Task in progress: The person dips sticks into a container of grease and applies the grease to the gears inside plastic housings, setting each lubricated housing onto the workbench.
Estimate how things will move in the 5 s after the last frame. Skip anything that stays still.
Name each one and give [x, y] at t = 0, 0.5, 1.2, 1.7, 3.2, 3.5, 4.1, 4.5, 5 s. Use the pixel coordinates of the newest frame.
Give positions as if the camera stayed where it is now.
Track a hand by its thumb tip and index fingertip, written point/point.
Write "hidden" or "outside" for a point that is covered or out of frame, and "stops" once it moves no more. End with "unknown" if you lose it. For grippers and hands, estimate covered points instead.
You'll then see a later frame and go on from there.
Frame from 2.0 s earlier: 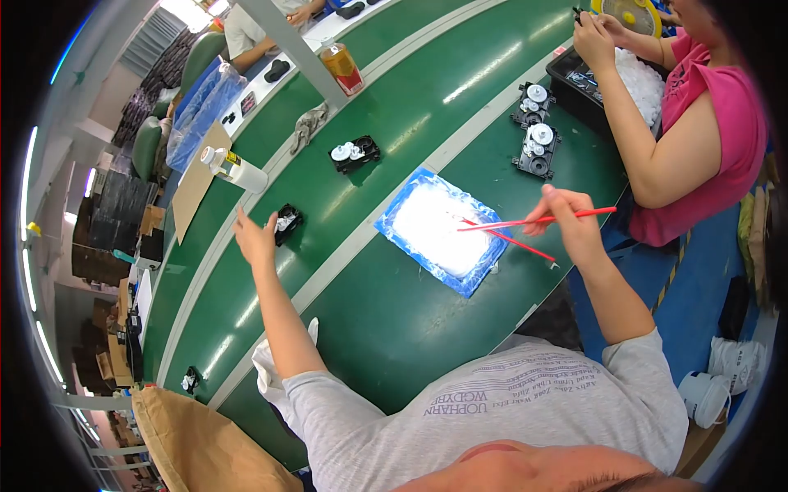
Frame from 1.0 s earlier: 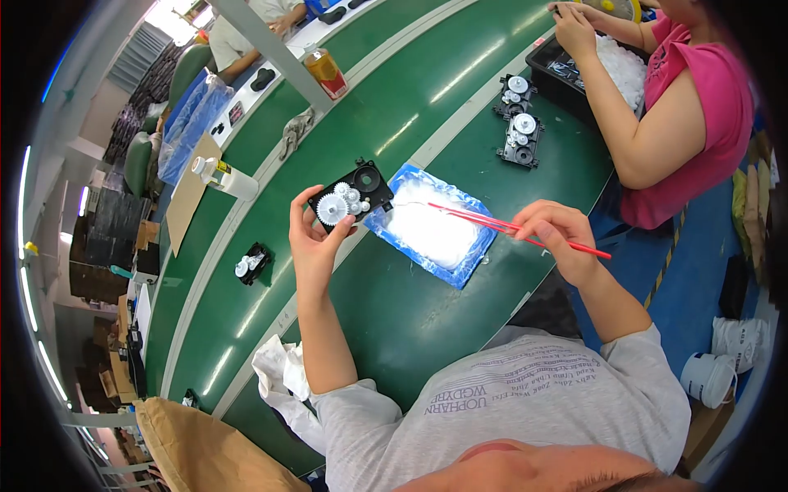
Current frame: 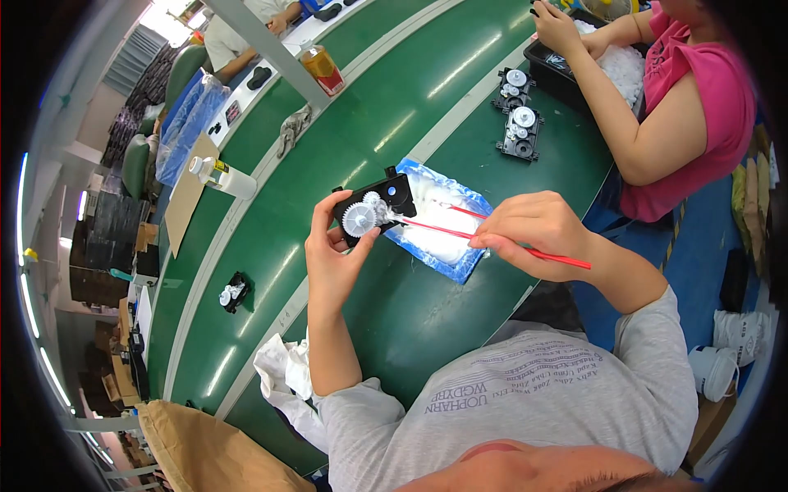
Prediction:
red grease applicator stick: [492, 242] [504, 233] [501, 231] [509, 217] [504, 220] [511, 221] [521, 203] [527, 223] [527, 204]
black housing with white gears: [374, 207] [371, 211] [381, 214] [387, 220] [387, 198] [305, 197] [270, 247] stops
black housing with white gears: hidden hidden hidden hidden [459, 61] [459, 61] [459, 61] [429, 74] [366, 149]
left hand: [376, 232]/[349, 192] [374, 232]/[342, 191] [379, 236]/[350, 192] [384, 248]/[357, 196] [366, 222]/[354, 188] [297, 211]/[279, 198] [359, 117]/[347, 117] [404, 99]/[394, 95] [325, 199]/[306, 173]
right hand: [488, 241]/[482, 242] [500, 230]/[490, 232] [512, 226]/[505, 232] [530, 203]/[514, 217] [525, 225]/[517, 226] [505, 219]/[503, 218] [542, 193]/[531, 199] [535, 240]/[528, 233] [555, 192]/[532, 204]

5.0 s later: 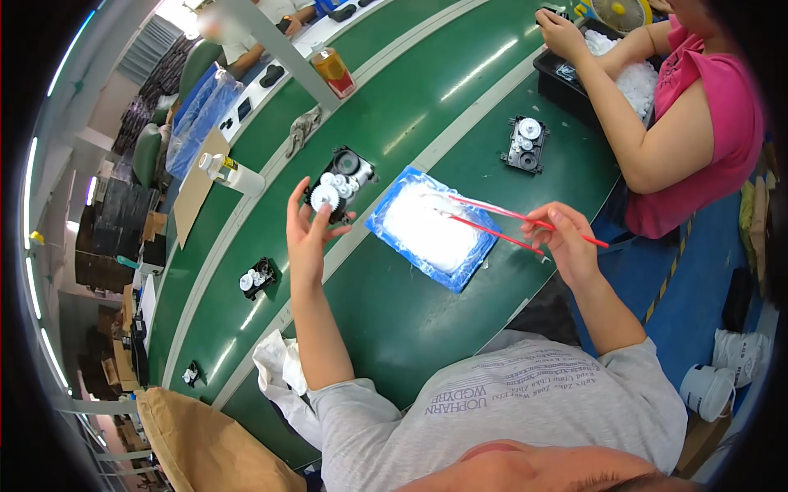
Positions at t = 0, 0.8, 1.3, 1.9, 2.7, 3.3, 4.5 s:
red grease applicator stick: [524, 219] [498, 222] [495, 250] [521, 224] [509, 236] [500, 218] [506, 234]
black housing with white gears: [339, 184] [371, 227] [376, 228] [390, 223] [383, 235] [380, 245] [377, 241]
left hand: [327, 204]/[310, 177] [364, 235]/[344, 194] [367, 237]/[348, 198] [356, 237]/[334, 196] [360, 239]/[338, 195] [360, 245]/[346, 199] [354, 252]/[345, 203]
right hand: [553, 208]/[529, 219] [501, 222]/[495, 226] [486, 247]/[486, 248] [520, 212]/[517, 222] [509, 223]/[504, 236] [514, 192]/[508, 218] [520, 246]/[521, 238]

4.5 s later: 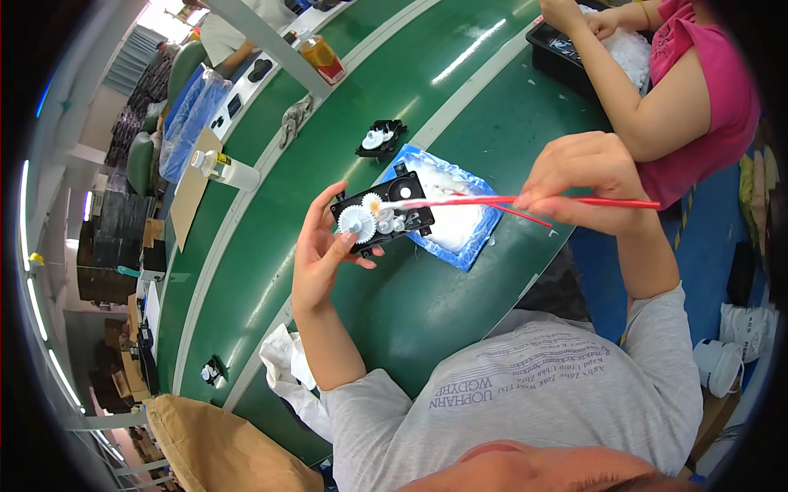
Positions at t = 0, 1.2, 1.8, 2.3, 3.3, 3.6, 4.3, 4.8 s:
red grease applicator stick: [517, 200] [529, 200] [528, 201] [500, 209] [515, 217] [504, 207] [515, 213] [521, 198]
black housing with white gears: [382, 212] [255, 268] stops
black housing with white gears: [380, 138] [341, 189] [337, 181] [380, 191] [377, 196] [381, 198] [391, 205] [383, 209]
left hand: [356, 233]/[343, 184] [336, 193]/[314, 190] [338, 205]/[302, 173] [380, 222]/[341, 175] [374, 225]/[337, 178] [377, 227]/[340, 178] [383, 235]/[354, 180] [372, 239]/[344, 183]
right hand: [534, 212]/[533, 203] [543, 190]/[530, 192] [557, 194]/[538, 212] [509, 205]/[500, 212] [522, 206]/[510, 218] [521, 183]/[506, 210] [537, 192]/[521, 213] [545, 180]/[531, 200]

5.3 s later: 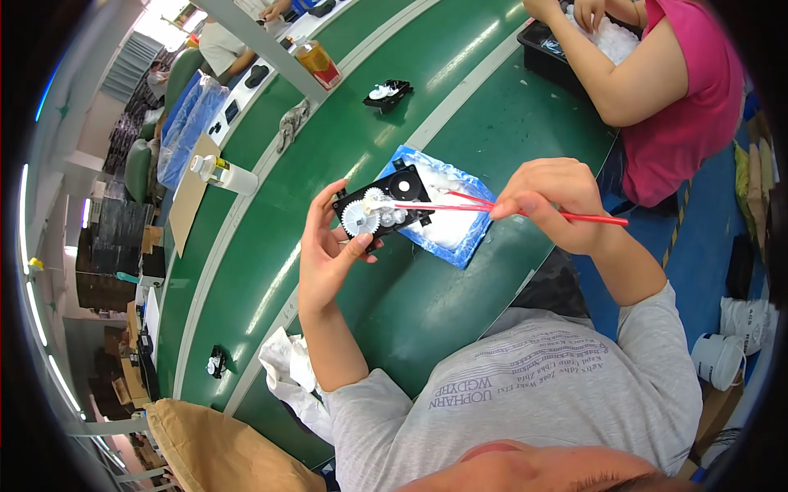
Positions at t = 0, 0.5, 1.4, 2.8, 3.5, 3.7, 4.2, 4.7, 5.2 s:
red grease applicator stick: [502, 210] [523, 205] [494, 258] [526, 233] [525, 168] [524, 171] [529, 159] [497, 193] [505, 227]
black housing with white gears: [382, 205] [371, 200] [386, 210] [255, 254] [243, 287] stops
black housing with white gears: [388, 95] [388, 95] [388, 95] [388, 95] [283, 210] [293, 192] [362, 181] [375, 194] [380, 197]
left hand: [373, 233]/[342, 180] [361, 232]/[328, 181] [346, 230]/[323, 182] [252, 258]/[234, 254] [290, 219]/[272, 210] [301, 216]/[280, 190] [365, 210]/[336, 173] [381, 224]/[348, 178] [386, 228]/[352, 180]
right hand: [515, 200]/[504, 212] [526, 197]/[521, 209] [501, 292]/[505, 271] [515, 219]/[525, 223] [555, 141]/[540, 162] [549, 143]/[537, 167] [577, 127]/[545, 156] [499, 174]/[497, 189] [483, 216]/[512, 223]

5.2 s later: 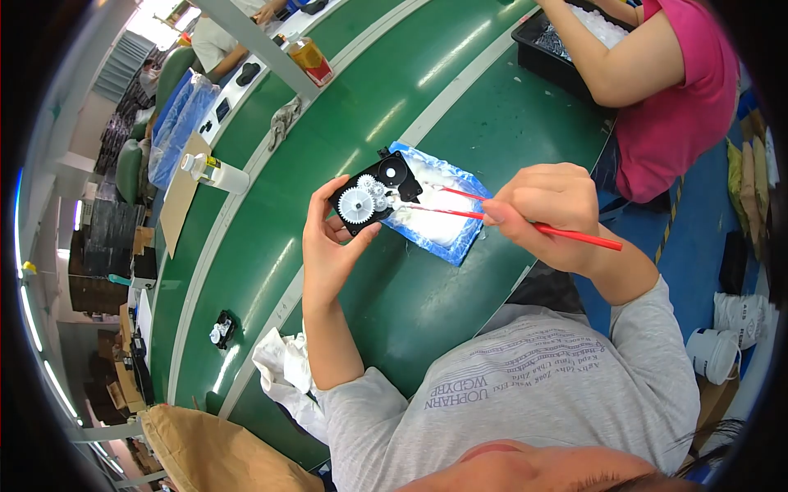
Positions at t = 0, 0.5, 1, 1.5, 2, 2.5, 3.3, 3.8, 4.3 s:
red grease applicator stick: [505, 221] [510, 208] [514, 233] [523, 198] [528, 183] [536, 221] [503, 239] [542, 203] [521, 188]
black housing with white gears: [376, 193] [366, 207] [379, 216] [377, 223] [363, 228] [366, 222] [400, 186] [408, 180] [400, 176]
left hand: [381, 225]/[347, 176] [375, 231]/[341, 180] [385, 236]/[351, 182] [385, 244]/[353, 184] [372, 247]/[337, 187] [372, 239]/[335, 184] [378, 228]/[352, 178] stops
right hand: [483, 210]/[512, 217] [471, 193]/[513, 208] [471, 216]/[505, 228] [520, 160]/[514, 183] [540, 138]/[530, 171] [531, 204]/[533, 212] [488, 249]/[517, 238] [542, 203]/[547, 206] [549, 152]/[531, 184]

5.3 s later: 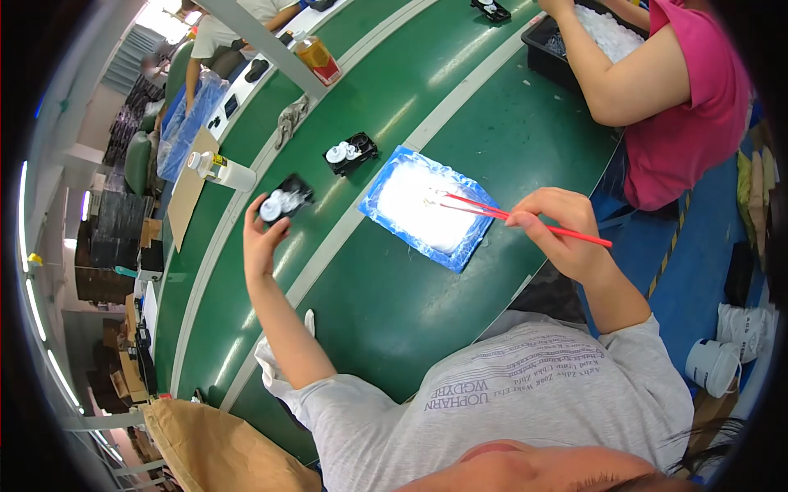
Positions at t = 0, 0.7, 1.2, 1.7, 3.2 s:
red grease applicator stick: [523, 223] [525, 202] [525, 190] [489, 186] [506, 219]
black housing with white gears: [284, 200] [248, 270] stops
black housing with white gears: [350, 154] [325, 180] [309, 180] [352, 195] [370, 210]
left hand: [287, 221]/[266, 196] [324, 190]/[306, 178] [312, 200]/[292, 176] [353, 230]/[325, 184] [367, 245]/[335, 194]
right hand: [517, 219]/[519, 220] [536, 197]/[524, 197] [537, 194]/[526, 187] [503, 190]/[495, 183] [507, 222]/[536, 221]

